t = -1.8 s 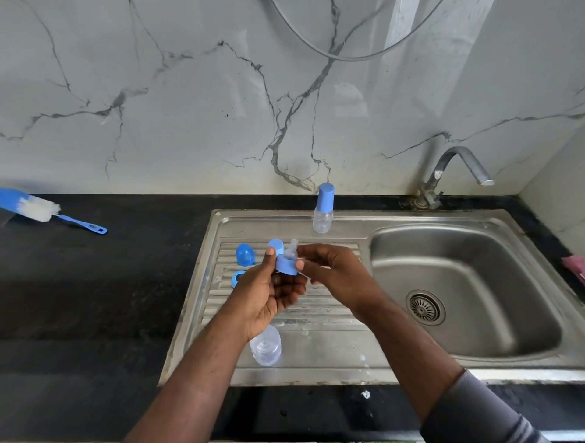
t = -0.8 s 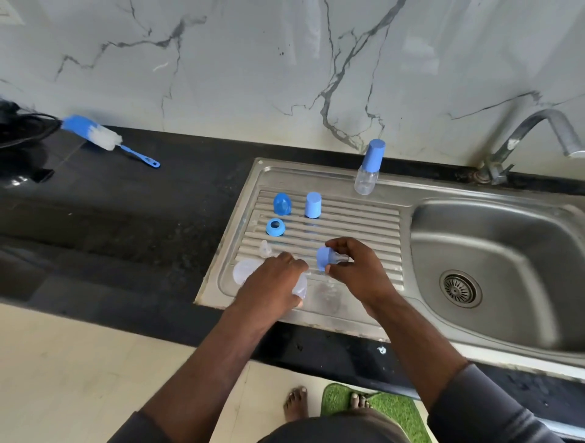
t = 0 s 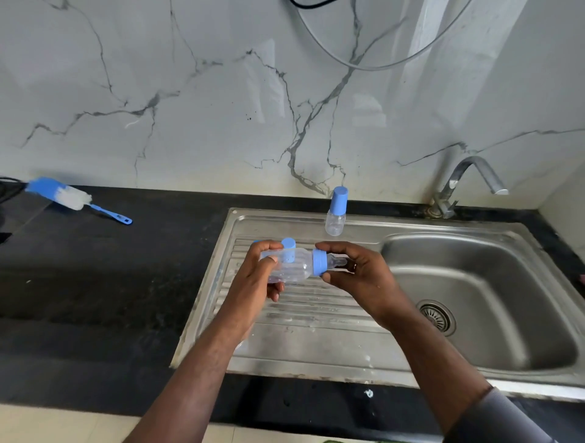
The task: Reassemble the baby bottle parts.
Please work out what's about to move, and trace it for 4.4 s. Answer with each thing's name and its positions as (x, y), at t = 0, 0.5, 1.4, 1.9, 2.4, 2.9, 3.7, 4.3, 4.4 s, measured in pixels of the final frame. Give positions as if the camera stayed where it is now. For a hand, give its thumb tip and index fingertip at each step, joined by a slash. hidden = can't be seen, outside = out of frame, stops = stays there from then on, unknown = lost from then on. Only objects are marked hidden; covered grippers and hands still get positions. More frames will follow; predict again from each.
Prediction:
light blue collar with clear teat: (322, 263) (333, 262) (329, 257) (334, 243) (335, 247) (306, 253) (261, 245) (279, 233) (289, 234)
plain clear baby bottle: (288, 266) (303, 261) (301, 257) (312, 271) (315, 278) (301, 285) (269, 273) (276, 263) (284, 264)
light blue cylindrical bottle cap: (288, 248) (288, 248) (288, 248) (288, 248) (288, 248) (288, 248) (286, 249) (314, 203) (317, 204)
left hand: (275, 262)/(284, 249) (287, 256)/(296, 245) (294, 246)/(292, 241) (300, 252)/(326, 271) (311, 257)/(315, 269) (306, 273)/(314, 283) (272, 261)/(259, 249) (287, 241)/(283, 236) (292, 240)/(292, 238)
right hand: (325, 279)/(319, 249) (336, 236)/(328, 256) (322, 253)/(319, 245) (320, 248)/(310, 236) (317, 244)/(313, 250) (308, 253)/(293, 252) (289, 259)/(283, 239) (319, 203)/(318, 191) (323, 205)/(320, 189)

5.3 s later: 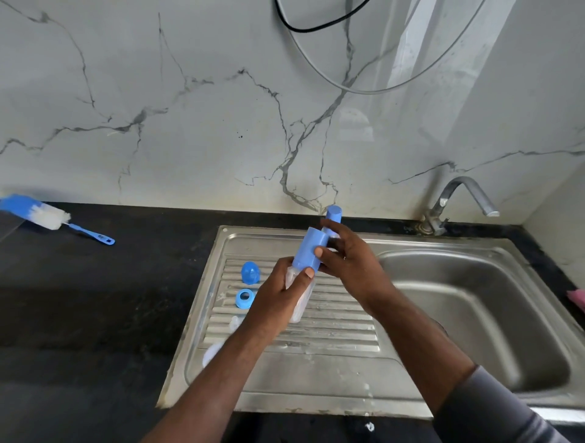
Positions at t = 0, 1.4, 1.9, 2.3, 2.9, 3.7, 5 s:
plain clear baby bottle: (298, 293) (299, 240) stops
light blue cylindrical bottle cap: (313, 246) (301, 216) stops
bright blue screw ring: (245, 299) (245, 299) (245, 299) (245, 299) (251, 285) (246, 249) (256, 273)
clear silicone teat: (235, 322) (235, 322) (235, 322) (252, 315) (279, 305) (250, 252) (250, 271)
left hand: (309, 268)/(304, 262) (244, 279)/(247, 266) (203, 299)/(207, 290) (223, 298)/(226, 282) (256, 291)/(255, 279) (238, 251)/(248, 238) (251, 267)/(260, 259)
right hand: (317, 249)/(320, 224) (310, 225)/(312, 224) (266, 299)/(263, 289) (241, 323)/(238, 316) (274, 312)/(277, 300) (250, 261)/(257, 250) (254, 268)/(259, 260)

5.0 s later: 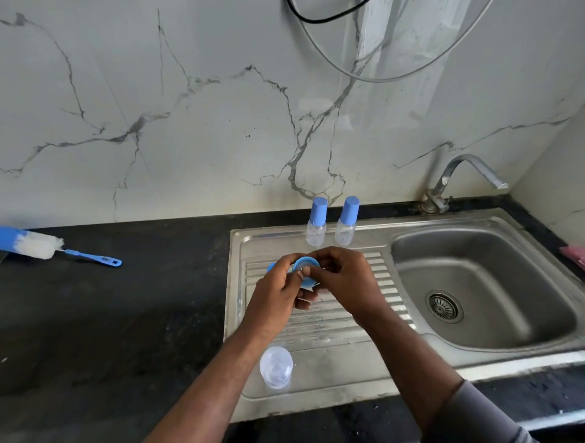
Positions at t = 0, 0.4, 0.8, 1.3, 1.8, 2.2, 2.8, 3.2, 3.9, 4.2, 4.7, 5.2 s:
bright blue screw ring: (306, 272) (332, 268) (340, 247) (341, 251) (337, 247) (340, 259) (340, 257) (340, 252) (336, 267) (328, 274) (312, 314) (303, 320)
clear silicone teat: (305, 271) (330, 257) (355, 243) (365, 246) (368, 240) (366, 253) (365, 251) (377, 242) (361, 255) (352, 264) (331, 308) (322, 314)
clear baby bottle with colorful print: (276, 367) (276, 367) (276, 367) (276, 367) (276, 367) (276, 367) (276, 367) (276, 367) (276, 367) (276, 367) (276, 367) (260, 340)
left hand: (303, 268)/(309, 258) (330, 262)/(334, 258) (344, 245)/(355, 235) (362, 253)/(348, 237) (373, 247)/(346, 232) (367, 264)/(351, 246) (372, 265)/(343, 244) (356, 247)/(347, 236) (333, 246)/(351, 255) (325, 250)/(344, 263) (274, 298)/(275, 309) (267, 333)/(251, 322)
right hand: (306, 268)/(308, 260) (334, 261)/(338, 260) (359, 243)/(348, 243) (354, 247)/(358, 245) (362, 240)/(367, 242) (363, 247)/(366, 248) (360, 256)/(355, 243) (365, 250)/(360, 228) (357, 260)/(350, 247) (347, 271)/(344, 256) (321, 329)/(312, 303) (312, 334)/(303, 307)

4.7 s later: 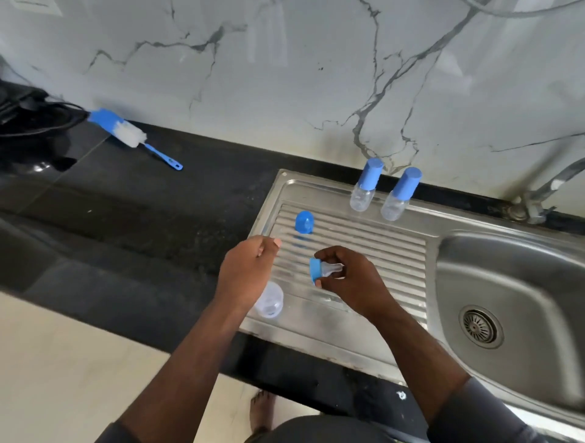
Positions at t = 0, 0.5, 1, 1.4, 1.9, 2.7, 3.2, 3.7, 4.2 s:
bright blue screw ring: (316, 269) (305, 271) (315, 230) (333, 238) (342, 245) (350, 232) (345, 234) (344, 239) (338, 250)
clear silicone teat: (331, 269) (321, 270) (333, 230) (350, 241) (358, 239) (372, 236) (366, 239) (363, 243) hidden
clear baby bottle with colorful print: (270, 300) (261, 272) (285, 229) (304, 230) (310, 235) (315, 227) (313, 228) (315, 236) (309, 244)
left hand: (277, 238)/(278, 249) (263, 266)/(253, 252) (271, 213)/(279, 213) (297, 210)/(303, 210) (304, 217)/(310, 215) (308, 210)/(318, 209) (308, 213)/(316, 212) (309, 220)/(317, 220) (307, 238)/(313, 222)
right hand: (316, 285)/(317, 258) (307, 286)/(307, 259) (316, 250)/(316, 216) (328, 250)/(337, 231) (345, 226)/(338, 243) (385, 202)/(365, 216) (349, 236)/(361, 220) (336, 249)/(346, 224) (331, 236)/(339, 249)

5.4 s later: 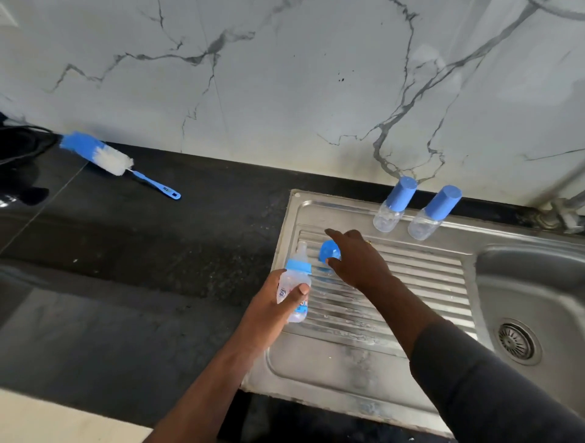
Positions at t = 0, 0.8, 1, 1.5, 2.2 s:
bright blue screw ring: (298, 266) (348, 279) (368, 285) (370, 288) (295, 292)
clear silicone teat: (301, 251) (360, 273) hidden hidden hidden
clear baby bottle with colorful print: (293, 295) (334, 305) (347, 311) (347, 309) (285, 307)
translucent blue dome cap: (329, 252) (382, 262) (390, 279) (392, 291) (303, 292)
left hand: (309, 285)/(300, 277) (364, 285)/(357, 279) (382, 292)/(373, 284) (394, 308)/(371, 290) (319, 307)/(299, 282)
right hand: (329, 259)/(328, 230) (382, 267)/(379, 241) (395, 283)/(385, 251) (400, 295)/(385, 258) (312, 296)/(299, 259)

